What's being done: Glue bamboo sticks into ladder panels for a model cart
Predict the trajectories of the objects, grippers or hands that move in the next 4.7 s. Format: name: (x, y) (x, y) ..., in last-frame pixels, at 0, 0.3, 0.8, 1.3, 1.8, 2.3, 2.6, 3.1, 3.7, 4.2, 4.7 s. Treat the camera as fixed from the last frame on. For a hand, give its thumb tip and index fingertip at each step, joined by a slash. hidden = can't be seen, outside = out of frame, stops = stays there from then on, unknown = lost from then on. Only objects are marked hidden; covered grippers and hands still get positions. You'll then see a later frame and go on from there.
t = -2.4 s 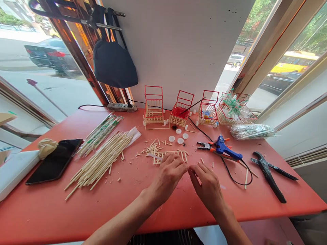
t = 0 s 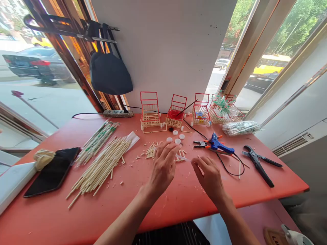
left hand: (171, 158)/(182, 148) (183, 162)/(188, 157) (185, 162)/(189, 161) (185, 161)/(188, 160) (185, 160)/(188, 159) (184, 159)/(187, 158) (184, 159)/(185, 158) (179, 157)/(183, 149) (182, 157)/(185, 155) (183, 158)/(185, 158) (179, 156)/(180, 159)
right hand: (194, 162)/(192, 165) (190, 163)/(188, 164) (188, 164)/(187, 165) (188, 163)/(187, 164) (187, 162)/(186, 162) (186, 161)/(184, 159) (186, 161)/(183, 158) (186, 157)/(184, 157) (187, 158)/(185, 156) (185, 159)/(183, 159) (193, 158)/(191, 158)

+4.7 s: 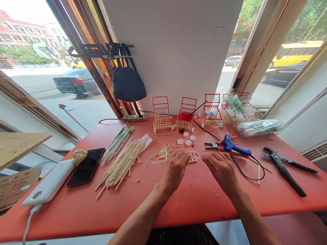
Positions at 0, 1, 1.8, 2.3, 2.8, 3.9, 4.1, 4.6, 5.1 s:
long translucent glue stick: (196, 158) (207, 168) (200, 165) (200, 164) (213, 166) (215, 169) (218, 169) (252, 159) (221, 171)
left hand: (190, 156)/(191, 159) (199, 166)/(199, 170) (197, 164)/(198, 166) (196, 163)/(197, 164) (189, 159)/(191, 162) (187, 152)/(188, 153) (188, 153)/(187, 155) (189, 154)/(188, 156) (188, 157)/(185, 164)
right hand: (204, 159)/(202, 158) (206, 172)/(202, 169) (207, 173)/(204, 169) (207, 165)/(205, 166) (220, 169)/(219, 171) (221, 170)/(219, 173) (221, 170)/(219, 172) (251, 164)/(250, 166) (219, 170)/(218, 174)

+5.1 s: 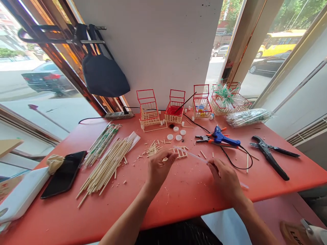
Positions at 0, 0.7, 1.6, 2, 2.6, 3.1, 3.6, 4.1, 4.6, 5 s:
long translucent glue stick: (211, 164) (201, 162) (197, 167) (196, 166) (196, 165) (190, 160) (191, 154) (184, 156) (179, 149) (182, 150)
left hand: (176, 153)/(174, 161) (185, 160)/(186, 162) (195, 168)/(194, 170) (195, 168)/(194, 169) (193, 167)/(193, 169) (188, 162)/(188, 165) (181, 157)/(180, 160) (181, 157)/(180, 160) (179, 154)/(177, 158) (179, 153)/(178, 157)
right hand: (209, 163)/(208, 167) (204, 163)/(203, 165) (197, 168)/(197, 171) (197, 168)/(196, 169) (197, 167)/(196, 169) (191, 162)/(190, 163) (217, 155)/(215, 153) (260, 152)/(260, 157) (261, 153)/(261, 152) (235, 149)/(235, 148)

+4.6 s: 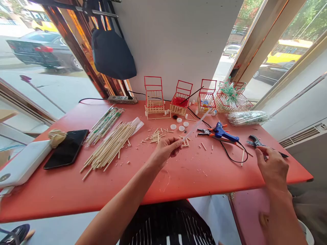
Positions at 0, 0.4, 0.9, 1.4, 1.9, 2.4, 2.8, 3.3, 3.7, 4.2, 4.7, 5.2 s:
long translucent glue stick: (186, 137) (189, 137) (188, 140) (196, 146) (226, 143) (249, 167) (230, 149) (232, 149) (251, 156) (224, 169) (218, 163) (225, 152)
blue hot glue gun: (220, 131) (220, 131) (220, 131) (220, 131) (220, 131) (220, 131) (220, 132) (223, 130) (239, 123) (191, 127) (178, 127) (170, 127)
left hand: (186, 140)/(181, 145) (187, 139)/(183, 144) (189, 143)/(186, 148) (193, 148)/(190, 156) (193, 150)/(188, 155) (190, 146)/(185, 147) (191, 150)/(187, 150) (191, 150)/(187, 150) (191, 150)/(187, 150) (193, 144)/(191, 135) (187, 141)/(184, 135) (181, 136)/(183, 135)
right hand: (256, 150)/(256, 150) (235, 144)/(234, 144) (241, 138)/(235, 135) (191, 148)/(186, 148) (212, 144)/(207, 146) (236, 144)/(227, 141) (228, 135)/(228, 134) (230, 134)/(228, 130) (239, 131)/(240, 127) (198, 136)/(199, 133) (186, 136)/(188, 137) (211, 127)/(195, 127)

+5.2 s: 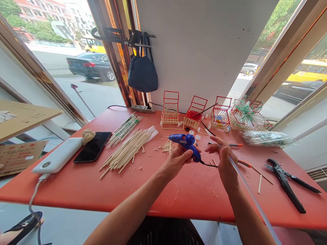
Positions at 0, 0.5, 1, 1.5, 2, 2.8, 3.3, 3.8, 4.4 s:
long translucent glue stick: (240, 174) (252, 158) (255, 160) (256, 165) (257, 164) (258, 158) (255, 164) (258, 165) (255, 162)
blue hot glue gun: (185, 142) (189, 144) (190, 144) (194, 147) (195, 149) stops
left hand: (195, 151)/(196, 149) (197, 153)/(198, 154) (200, 155)/(199, 156) (206, 161)/(198, 156) (209, 163)/(200, 160) (210, 166)/(201, 162) (209, 163)/(200, 160) (210, 165)/(202, 164) (211, 165)/(202, 165)
right hand: (225, 146)/(209, 143) (230, 148)/(220, 149) (222, 147)/(217, 146) (222, 151)/(218, 149) (224, 151)/(218, 151) (223, 148)/(217, 153) (222, 152)/(215, 152) (217, 151)/(215, 153) (218, 149)/(216, 154)

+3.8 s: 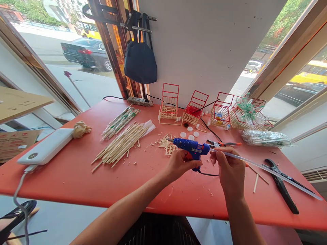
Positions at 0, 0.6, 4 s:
long translucent glue stick: (259, 166) (255, 163) (243, 161)

